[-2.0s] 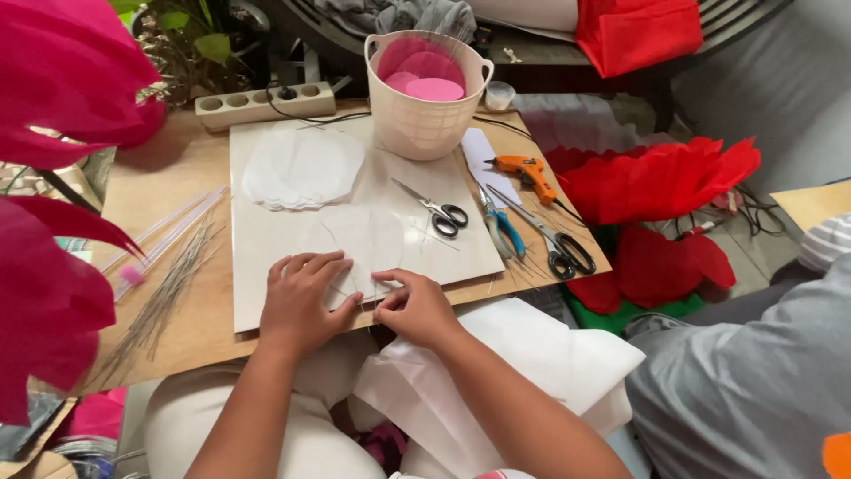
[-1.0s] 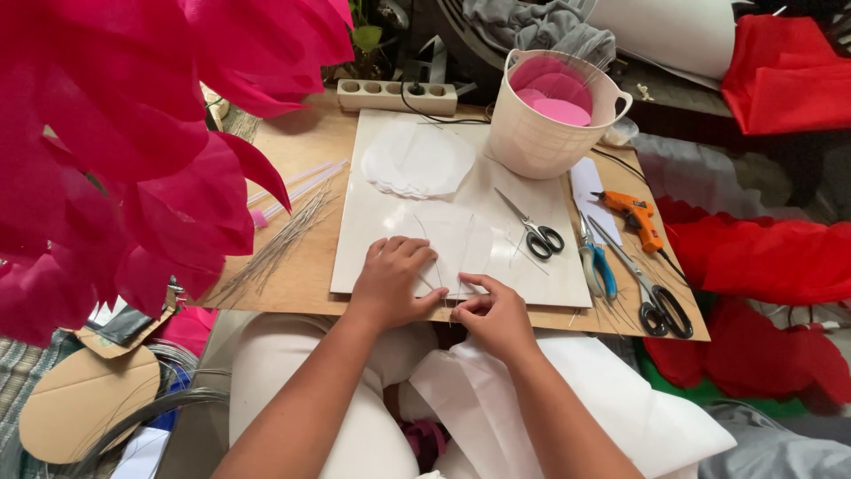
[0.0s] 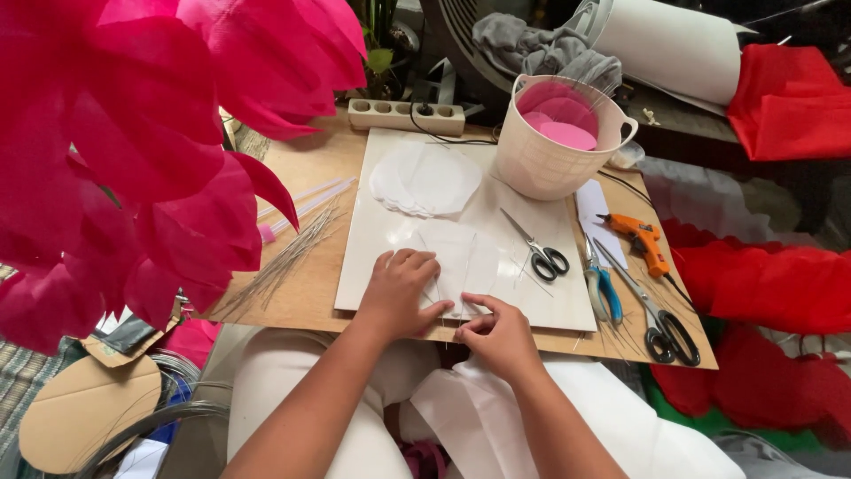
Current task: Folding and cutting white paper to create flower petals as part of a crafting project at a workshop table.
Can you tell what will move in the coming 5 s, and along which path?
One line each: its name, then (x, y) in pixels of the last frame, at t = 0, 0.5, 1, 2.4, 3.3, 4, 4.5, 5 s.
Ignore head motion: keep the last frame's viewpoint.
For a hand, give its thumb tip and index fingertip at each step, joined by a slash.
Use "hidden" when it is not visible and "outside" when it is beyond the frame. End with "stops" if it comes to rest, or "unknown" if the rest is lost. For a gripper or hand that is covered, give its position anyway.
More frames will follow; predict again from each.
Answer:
left hand: (449, 305)/(436, 280) (444, 308)/(440, 273) (448, 303)/(438, 259) (450, 310)/(439, 270) stops

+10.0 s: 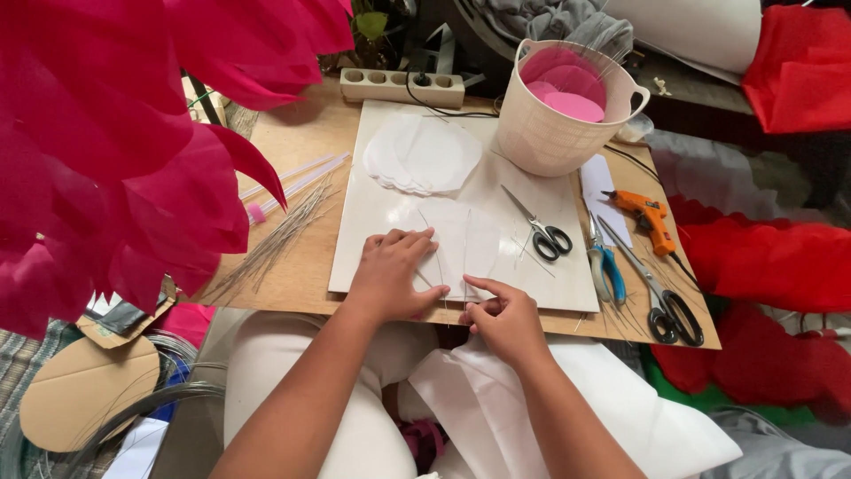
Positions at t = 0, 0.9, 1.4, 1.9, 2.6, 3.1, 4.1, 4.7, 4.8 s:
single white paper petal: (453, 247) (447, 244) (448, 241) (450, 242) (451, 243) (452, 241) (476, 230) stops
left hand: (444, 291)/(437, 249) (444, 290)/(437, 247) (445, 290)/(438, 247) (445, 288)/(437, 246) (446, 289)/(437, 247) (447, 290)/(438, 246) (407, 156)/(383, 138) (418, 156)/(385, 143) (400, 147)/(384, 120)
right hand: (472, 311)/(463, 279) (461, 270)/(454, 240) (460, 271)/(457, 245) (461, 273)/(459, 247) (461, 271)/(458, 247) (467, 266)/(462, 244) (597, 391)/(601, 363) (568, 402)/(559, 391) (566, 405)/(557, 394)

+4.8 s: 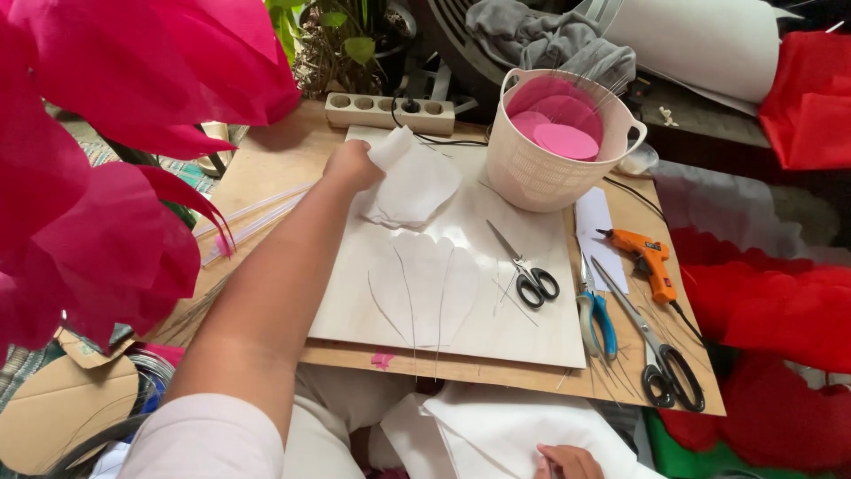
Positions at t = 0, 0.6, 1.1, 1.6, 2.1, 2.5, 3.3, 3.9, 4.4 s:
single white paper petal: (424, 286) (424, 286) (424, 286) (424, 286) (424, 286) (424, 286) (434, 271) hidden hidden
pair of long thin wires: (425, 301) (425, 301) (446, 306) (440, 324) hidden hidden hidden hidden hidden
stack of white paper petals: (410, 180) (379, 168) stops
large white paper sheet: (512, 430) (512, 430) (512, 430) (512, 430) (512, 430) (512, 430) (512, 430) (512, 430) (511, 473)
left hand: (381, 175)/(367, 147) (440, 263)/(474, 275) (446, 269)/(444, 275) (414, 288)/(415, 298) (411, 275)/(419, 284) (245, 256)/(251, 239) (427, 247)/(429, 222) (464, 228)/(474, 175) (464, 469)/(487, 413)

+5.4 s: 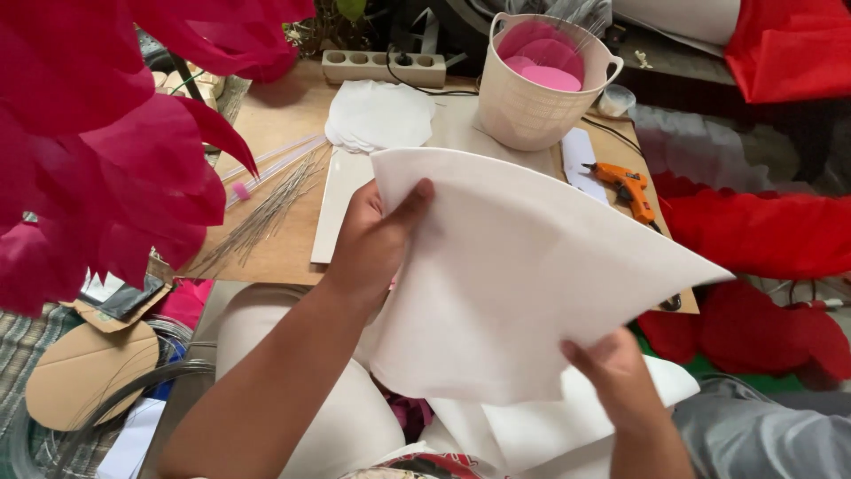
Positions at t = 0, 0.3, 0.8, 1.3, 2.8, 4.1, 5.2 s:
small black-handled scissors: (522, 201) (522, 201) (522, 201) (522, 201) (522, 201) (609, 216) (597, 215)
large white paper sheet: (512, 273) (484, 265) (428, 296) (434, 342) (357, 269) (408, 270) (409, 271)
left hand: (426, 182)/(442, 187) (400, 208)/(403, 211) (345, 274)/(357, 278) (360, 354)/(336, 242) (327, 166)/(328, 153) (401, 191)/(408, 150) (400, 191)/(406, 152)
right hand: (563, 341)/(559, 316) (560, 323)/(560, 305) (593, 351)/(575, 306) (611, 330)/(625, 302) (492, 344)/(514, 348) (607, 228)/(620, 222) (595, 236)/(602, 233)

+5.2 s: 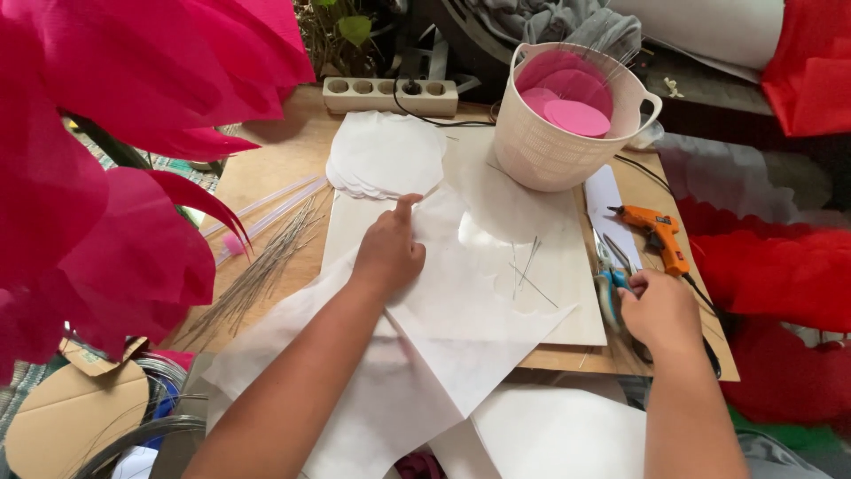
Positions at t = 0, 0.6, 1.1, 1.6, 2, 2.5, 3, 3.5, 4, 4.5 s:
small black-handled scissors: (626, 269) (647, 321) stops
large black-handled scissors: (697, 343) (697, 343) (697, 343) (697, 343) (697, 343) (697, 343) (685, 327) (748, 315) (657, 405) (620, 446)
blue-handled pliers: (610, 290) (666, 167) (623, 171) (632, 182) stops
large white paper sheet: (419, 333) (420, 334) (419, 331) (415, 331) (416, 330) (410, 328) (412, 326) (414, 326) (432, 317) (442, 289)
bunch of short wire offcuts: (528, 273) (528, 273) (528, 273) (528, 268) (565, 260) hidden hidden hidden hidden hidden
left hand: (409, 244)/(416, 201) (410, 246)/(417, 205) (408, 245)/(416, 204) (410, 242)/(416, 200) (411, 242)/(416, 201) (409, 233)/(413, 197) (412, 228)/(409, 192) (414, 228)/(412, 190) (408, 213)/(393, 173) (410, 177)/(404, 118)
right hand: (624, 293)/(631, 288) (681, 175)/(683, 168) (641, 176)/(625, 165) (515, 273)/(537, 268) (579, 287)/(578, 287) (703, 348)/(697, 343) (696, 356)/(699, 349) (733, 350)/(759, 336) (653, 440)/(640, 424) (653, 477)/(602, 469)

